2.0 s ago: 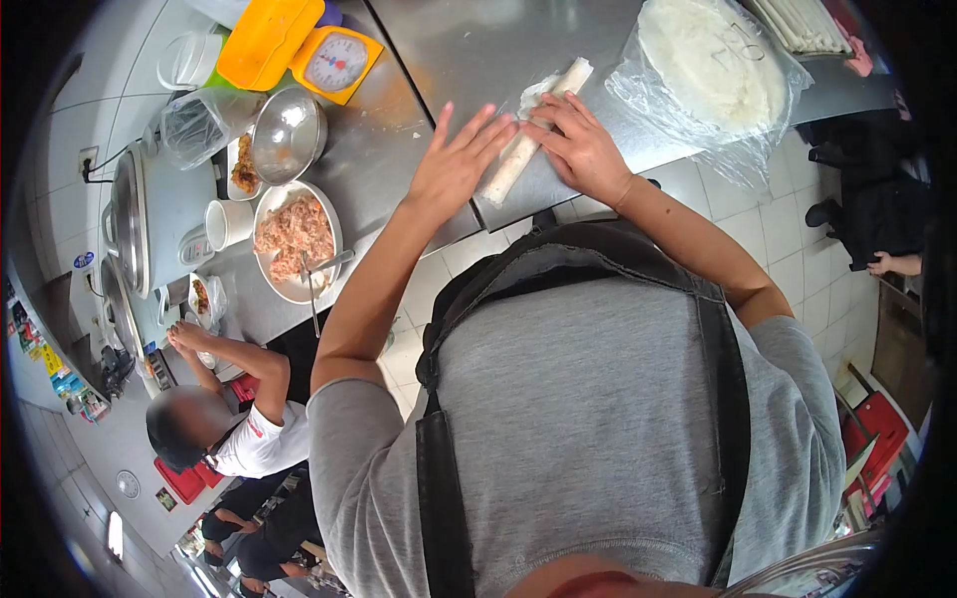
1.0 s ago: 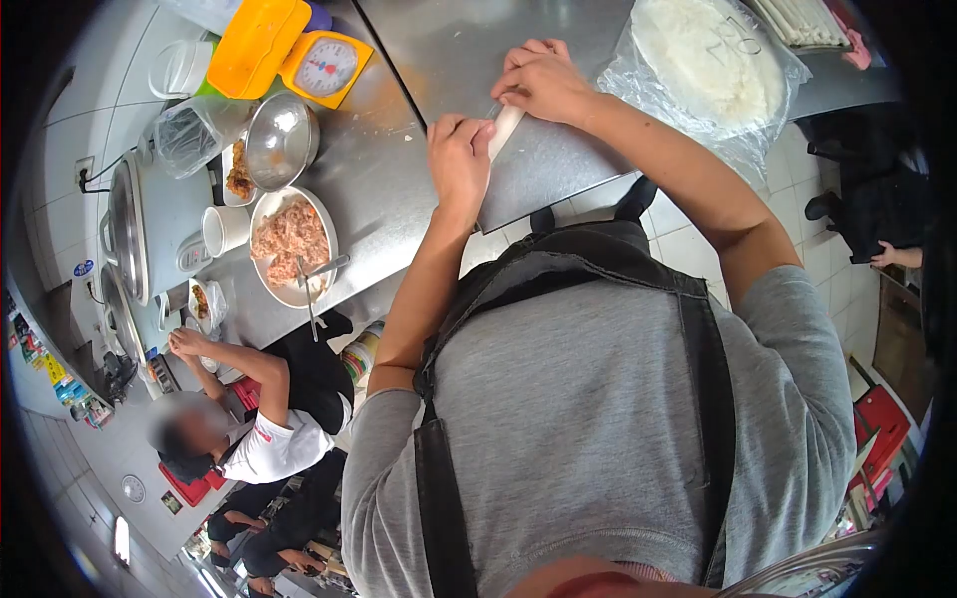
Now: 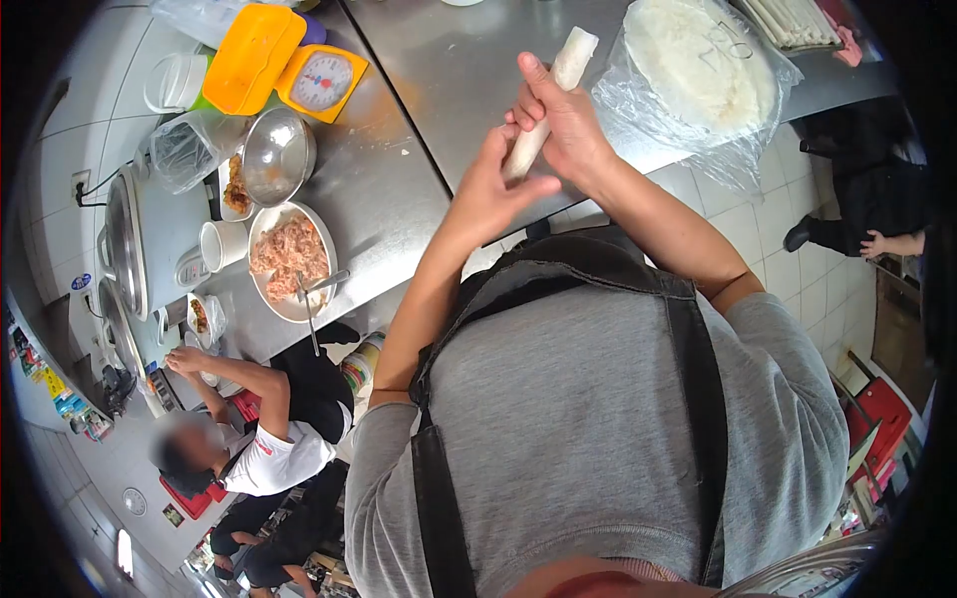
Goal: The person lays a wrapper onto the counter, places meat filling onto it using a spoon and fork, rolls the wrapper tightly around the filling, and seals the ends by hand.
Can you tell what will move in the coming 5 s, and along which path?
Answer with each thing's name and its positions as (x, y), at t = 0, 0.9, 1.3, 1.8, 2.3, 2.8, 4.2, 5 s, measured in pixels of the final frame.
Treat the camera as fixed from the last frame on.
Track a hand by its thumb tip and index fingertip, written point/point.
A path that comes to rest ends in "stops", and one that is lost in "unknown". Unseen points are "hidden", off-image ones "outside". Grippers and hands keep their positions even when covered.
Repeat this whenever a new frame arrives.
filled spring roll: (547, 106) (565, 129) (559, 162) (575, 148) (583, 161) (560, 151) (543, 140) (497, 163)
left hand: (553, 174)/(531, 126) (575, 165)/(556, 138) (582, 176)/(577, 155) (591, 177)/(568, 138) (594, 201)/(585, 160) (564, 171)/(554, 154) (326, 157)/(296, 155) (490, 180)/(493, 154)
right hand: (522, 58)/(532, 88) (483, 142)/(542, 160) (490, 198)/(556, 194) (494, 171)/(553, 181) (505, 181)/(576, 194) (507, 161)/(527, 150) (474, 151)/(526, 156) (449, 172)/(449, 151)

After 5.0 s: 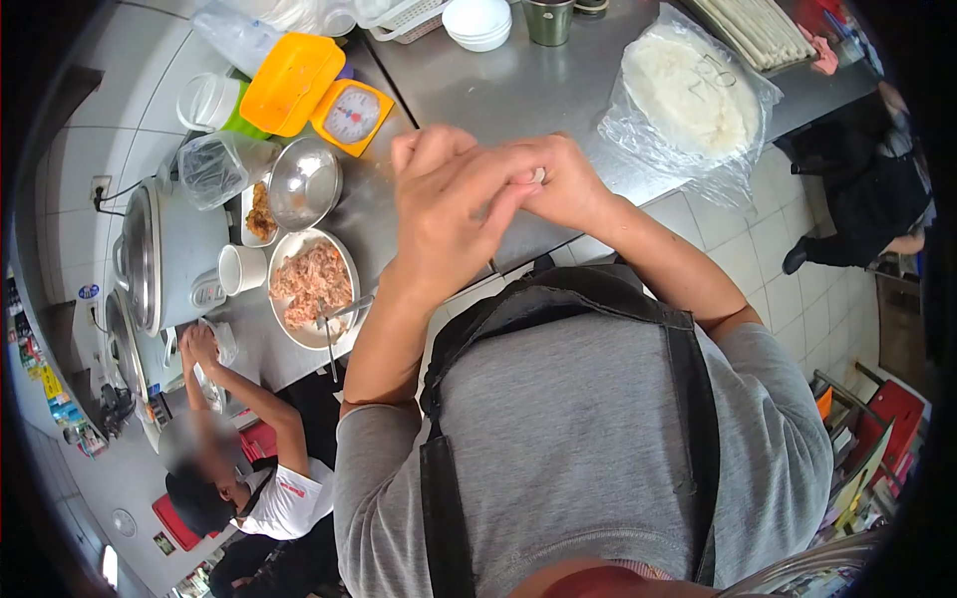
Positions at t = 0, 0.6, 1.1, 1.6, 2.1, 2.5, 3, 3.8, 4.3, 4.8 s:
filled spring roll: (531, 179) (537, 171) (556, 156) (559, 170) (566, 189) (565, 207) (568, 240) (604, 184) (543, 179) (539, 175)
left hand: (528, 190)/(534, 165) (520, 159)/(531, 146) (535, 175)/(546, 157) (549, 192)/(563, 168) (559, 190)/(560, 187) (559, 206)/(555, 193) (562, 236)/(567, 227) (539, 215)/(562, 167) (463, 167)/(499, 132) (349, 187)/(318, 163)
right hand: (486, 190)/(485, 173) (500, 185)/(506, 174) (516, 178)/(529, 172) (519, 195)/(527, 184) (518, 200)/(519, 180) (520, 230)/(526, 209) (529, 296)/(555, 251) (563, 231)/(590, 216) (645, 248)/(547, 170) (508, 219)/(515, 189)

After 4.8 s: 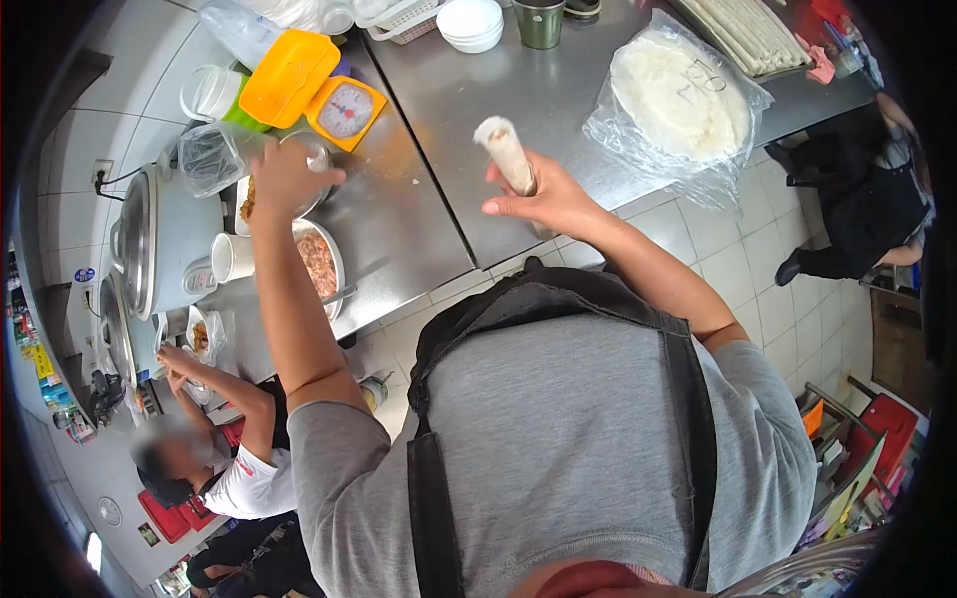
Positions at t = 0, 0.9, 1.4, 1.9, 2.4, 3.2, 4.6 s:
filled spring roll: (516, 169) (502, 150) (503, 150) (502, 152) (533, 114) (551, 121) (540, 147)
left hand: (337, 179)/(310, 155) (516, 148)/(500, 133) (517, 135)/(490, 119) (499, 141)/(487, 118) (542, 191)/(523, 165) (490, 148)/(481, 132) (561, 176)/(544, 141)
right hand: (484, 210)/(493, 182) (493, 164)/(486, 133) (488, 175)/(483, 130) (492, 169)/(477, 126) (506, 114)/(503, 106) (501, 102)/(531, 125) (470, 150)/(511, 170)

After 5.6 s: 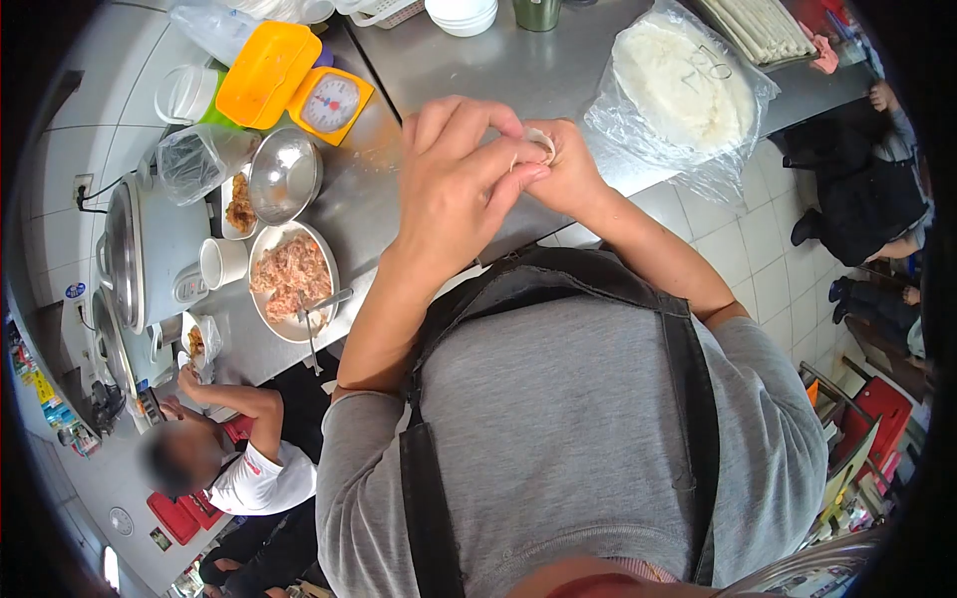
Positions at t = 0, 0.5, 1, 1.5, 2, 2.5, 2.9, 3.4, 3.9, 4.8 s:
filled spring roll: (537, 149) (524, 166) (525, 170) (529, 180) (542, 190) (543, 221) (535, 203) (522, 190) (534, 153) (703, 70)
left hand: (534, 170)/(531, 157) (505, 173)/(522, 151) (502, 176)/(526, 162) (510, 178)/(514, 163) (527, 195)/(537, 178) (531, 215)/(543, 210) (511, 200)/(536, 196) (510, 189)/(516, 173) (510, 178)/(543, 156) (699, 115)/(681, 104)
right hand: (488, 166)/(494, 159) (476, 184)/(479, 167) (480, 190)/(484, 174) (482, 197)/(487, 184) (504, 213)/(512, 200) (504, 263)/(515, 241) (498, 242)/(517, 223) (476, 212)/(499, 195) (501, 187)/(504, 180) (726, 6)/(726, 35)

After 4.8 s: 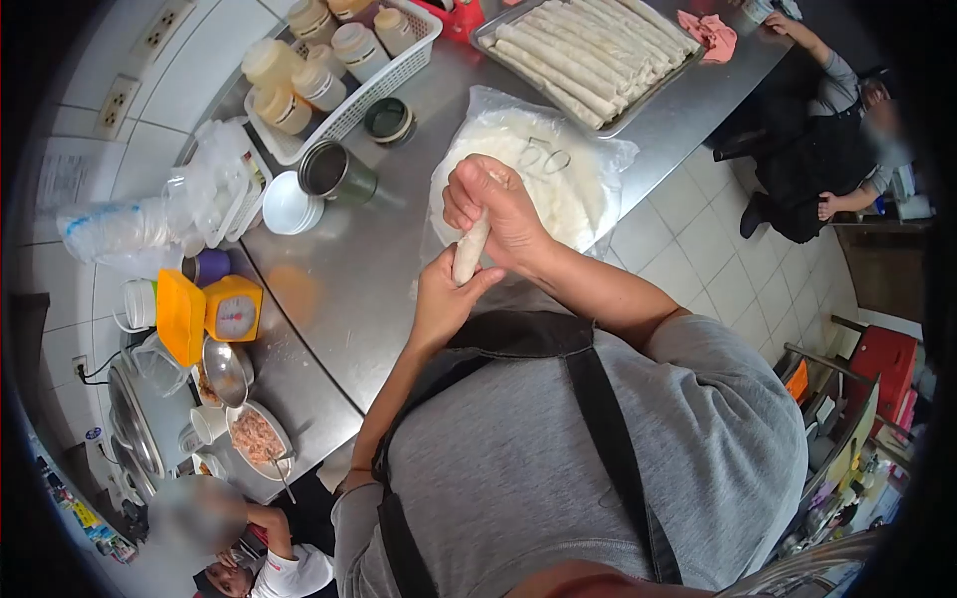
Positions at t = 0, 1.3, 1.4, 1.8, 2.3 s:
filled spring roll: (474, 239) (632, 26) (622, 29) stops
clear plastic wrapper bag with marker writing: (531, 187) (531, 187) (531, 187) (511, 193) (509, 201)
left hand: (499, 271)/(480, 264) (471, 247)/(463, 229) (473, 248)/(461, 223) (481, 255)/(467, 225) (443, 205)/(424, 198)
right hand: (460, 163)/(476, 197) (639, 41)/(637, 30) (647, 43)/(643, 29) (511, 245)/(498, 227) (516, 180)/(508, 136)

